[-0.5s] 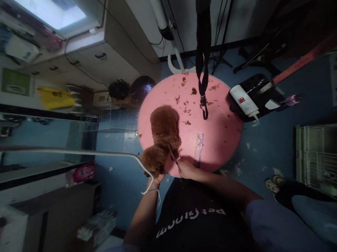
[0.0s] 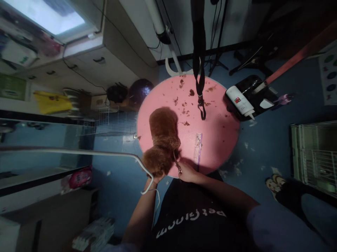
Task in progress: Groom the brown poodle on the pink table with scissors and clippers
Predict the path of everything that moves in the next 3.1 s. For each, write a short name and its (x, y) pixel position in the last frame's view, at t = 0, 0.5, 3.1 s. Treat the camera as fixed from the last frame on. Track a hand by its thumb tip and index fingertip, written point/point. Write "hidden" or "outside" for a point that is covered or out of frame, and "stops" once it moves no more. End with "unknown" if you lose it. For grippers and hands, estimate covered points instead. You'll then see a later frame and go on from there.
metal grooming scissors: (177, 165) (197, 153) (184, 158)
right hand: (180, 172)/(178, 168) (200, 159)/(203, 153) (188, 175)/(186, 169)

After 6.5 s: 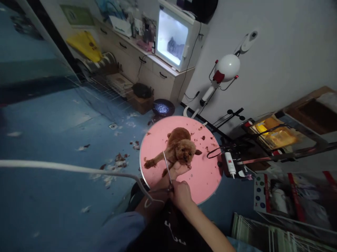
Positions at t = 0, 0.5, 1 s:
metal grooming scissors: (168, 173) (191, 197) (187, 182)
purple grooming comb: hidden (199, 181) (189, 175)
right hand: (174, 187)/(173, 184) (189, 193)/(186, 195) (185, 187)/(185, 192)

